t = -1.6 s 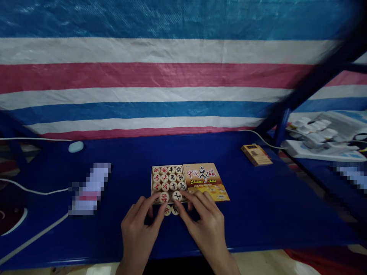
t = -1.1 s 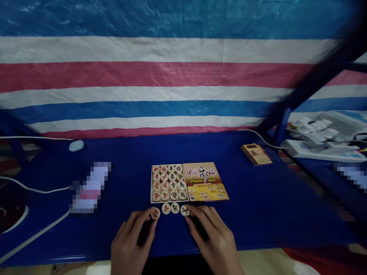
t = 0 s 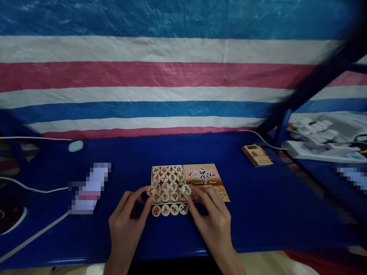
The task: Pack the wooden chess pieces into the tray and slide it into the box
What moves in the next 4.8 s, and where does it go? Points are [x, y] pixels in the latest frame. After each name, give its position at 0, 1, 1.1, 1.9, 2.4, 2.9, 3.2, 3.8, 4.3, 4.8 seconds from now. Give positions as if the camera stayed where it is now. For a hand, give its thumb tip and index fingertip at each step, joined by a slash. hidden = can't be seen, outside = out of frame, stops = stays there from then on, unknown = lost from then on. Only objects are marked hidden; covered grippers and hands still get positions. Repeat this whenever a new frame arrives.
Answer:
wooden chess piece, red character: [151, 191] [148, 213] stops
wooden chess piece, black character: [186, 189] [193, 209] stops
wooden chess piece, red character: [165, 186] [165, 186] [165, 186] [164, 216] [166, 222] stops
wooden chess piece, black character: [174, 186] [174, 186] [174, 186] [179, 215] [176, 223] stops
wooden chess piece, red character: [157, 178] [157, 178] [157, 178] [157, 178] [157, 178] [157, 178] [157, 178] [156, 178] [152, 216] [156, 223]
wooden chess piece, black character: [180, 177] [180, 177] [180, 177] [180, 177] [180, 177] [180, 177] [180, 177] [180, 179] [189, 214] [187, 221]
left hand: [151, 199]/[149, 188] [145, 220]/[145, 204] [146, 216]/[146, 201] [160, 222]/[163, 214] [162, 233]/[165, 224] [154, 223]/[159, 219] [155, 187]/[153, 181] [157, 182]/[154, 177] [150, 221]/[152, 208] [152, 230]/[156, 217]
right hand: [191, 198]/[190, 187] [200, 218]/[198, 206] [200, 215]/[197, 205] [184, 221]/[181, 215] [180, 229]/[178, 222] [185, 223]/[182, 214] [184, 187]/[183, 178] [182, 182]/[182, 175] [194, 221]/[191, 208] [193, 230]/[188, 216]

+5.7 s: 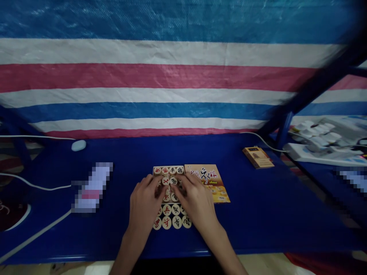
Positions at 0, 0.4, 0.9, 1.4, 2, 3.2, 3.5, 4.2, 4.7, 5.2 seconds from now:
wooden chess piece, red character: [166, 181] [145, 218] [145, 225] stops
wooden chess piece, black character: [173, 181] [192, 213] [198, 223] [197, 221] stops
wooden chess piece, red character: [157, 170] [157, 170] [157, 170] [157, 170] hidden [166, 240] [167, 238] stops
wooden chess piece, black character: [180, 170] [180, 170] [180, 170] [180, 170] [180, 170] [181, 236] stops
wooden chess piece, red character: [165, 170] [165, 170] [165, 170] [165, 170] [165, 170] [165, 170] [165, 170] [165, 170] [165, 174] [165, 197]
wooden chess piece, black character: [173, 170] [173, 170] [173, 170] [173, 170] [173, 170] [173, 170] [173, 170] [173, 170] [173, 176] [179, 198]
left hand: [163, 185]/[164, 179] [142, 224]/[142, 212] [141, 232]/[140, 216] [141, 231]/[140, 218] [157, 183]/[158, 176] [162, 246]/[166, 239] [162, 245]/[168, 240] [153, 196]/[155, 191] [163, 179]/[163, 173] [161, 204]/[163, 193]
right hand: [175, 184]/[175, 178] [195, 220]/[195, 208] [204, 232]/[202, 220] [203, 229]/[201, 218] [191, 191]/[188, 182] [189, 246]/[185, 234] [188, 249]/[181, 240] [189, 203]/[184, 195] [177, 181]/[176, 174] [183, 205]/[182, 195]

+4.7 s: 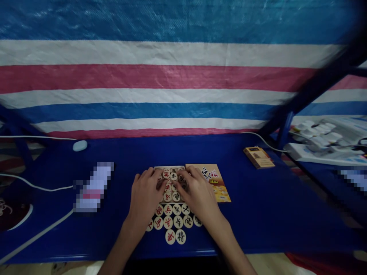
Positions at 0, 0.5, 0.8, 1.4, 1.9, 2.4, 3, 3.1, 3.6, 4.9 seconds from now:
wooden chess piece, red character: [166, 174] [167, 196] [158, 236] stops
wooden chess piece, black character: [174, 176] [180, 198] [195, 236] [191, 234] stops
left hand: [164, 179]/[164, 173] [163, 203]/[164, 193] [150, 238]/[154, 230] [154, 242]/[158, 235] [139, 205]/[145, 201] [163, 176]/[165, 175] [167, 180]/[165, 178] [166, 180]/[165, 178] [166, 179]/[165, 177] [168, 188]/[169, 180]
right hand: [178, 181]/[177, 174] [185, 205]/[184, 195] [201, 244]/[199, 230] [200, 246]/[193, 230] [207, 221]/[198, 214] [178, 177]/[176, 178] [175, 180]/[177, 178] [174, 180]/[177, 178] [175, 180]/[179, 180] [178, 187]/[176, 179]

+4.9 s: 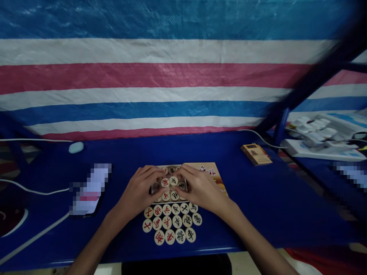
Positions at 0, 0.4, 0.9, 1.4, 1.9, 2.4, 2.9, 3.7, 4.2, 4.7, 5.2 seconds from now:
wooden chess piece, red character: [165, 183] [166, 198] [166, 205] [165, 205] [163, 205] [165, 203] [165, 204] [166, 209] stops
wooden chess piece, black character: [173, 181] [177, 198] [177, 204] [177, 206] [174, 203] [175, 203] [176, 202] [176, 210] stops
left hand: [166, 188]/[168, 180] [164, 204]/[170, 190] [163, 211]/[167, 200] [163, 211]/[167, 200] [161, 210]/[163, 199] [162, 210]/[164, 198] [161, 210]/[164, 199] [161, 214]/[164, 207] [153, 206]/[157, 203] [161, 187]/[165, 181] [163, 191]/[166, 182]
right hand: [177, 186]/[175, 179] [181, 206]/[178, 192] [182, 211]/[179, 197] [179, 213]/[179, 201] [179, 210]/[175, 198] [178, 210]/[178, 200] [179, 210]/[179, 199] [183, 216]/[179, 206] [188, 210]/[183, 202] [177, 187]/[174, 182] [177, 189]/[175, 181]

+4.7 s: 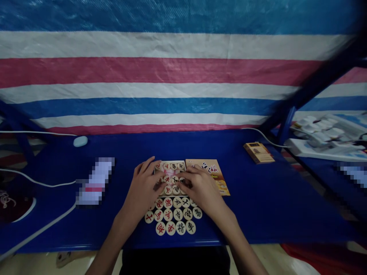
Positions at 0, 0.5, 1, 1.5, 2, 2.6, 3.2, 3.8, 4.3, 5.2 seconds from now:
wooden chess piece, red character: [167, 181] [167, 180] [165, 192] [169, 197] [168, 198] [167, 198] [153, 205] [159, 203] stops
wooden chess piece, black character: [176, 180] [177, 178] [180, 191] [179, 197] [178, 199] [178, 199] [191, 205] [186, 202] stops
wooden chess piece, red character: [166, 166] [166, 166] [166, 166] [166, 166] [166, 166] [166, 166] [166, 166] [166, 166] [167, 166] [166, 184]
wooden chess piece, black character: [174, 166] [174, 166] [174, 166] [174, 166] [174, 166] [174, 166] [174, 166] [174, 166] [173, 166] [178, 184]
left hand: [163, 181]/[167, 176] [165, 185]/[168, 176] [162, 198]/[165, 186] [168, 203]/[167, 193] [167, 204]/[166, 195] [167, 204]/[166, 195] [151, 212]/[153, 200] [141, 199]/[145, 192] [164, 171]/[165, 167] [163, 188]/[167, 179]
right hand: [179, 182]/[176, 177] [179, 183]/[177, 176] [184, 199]/[181, 187] [182, 203]/[179, 190] [180, 206]/[179, 194] [179, 205]/[177, 193] [194, 212]/[193, 199] [200, 204]/[194, 196] [178, 171]/[175, 165] [181, 191]/[176, 179]

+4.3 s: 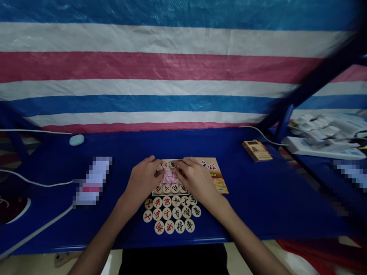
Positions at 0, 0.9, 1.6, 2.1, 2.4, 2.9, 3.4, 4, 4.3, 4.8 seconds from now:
wooden chess piece, red character: [165, 164] [165, 182] [167, 201] [167, 199] [165, 200] [148, 203] [149, 203] hidden hidden hidden
wooden chess piece, black character: [172, 164] [176, 182] [178, 199] [177, 200] [178, 199] [195, 200] [195, 199] hidden hidden hidden
left hand: [162, 170]/[164, 165] [162, 187]/[166, 177] [166, 208]/[166, 197] [163, 205]/[165, 195] [160, 205]/[163, 195] [146, 208]/[146, 197] [143, 207]/[146, 195] [154, 186]/[157, 179] [156, 186]/[160, 178] [159, 187]/[161, 180]
right hand: [177, 169]/[173, 164] [179, 189]/[175, 177] [180, 206]/[180, 193] [180, 208]/[180, 196] [182, 207]/[182, 196] [200, 209]/[199, 195] [201, 208]/[198, 195] [185, 187]/[180, 184] [184, 187]/[179, 183] [184, 187]/[180, 180]

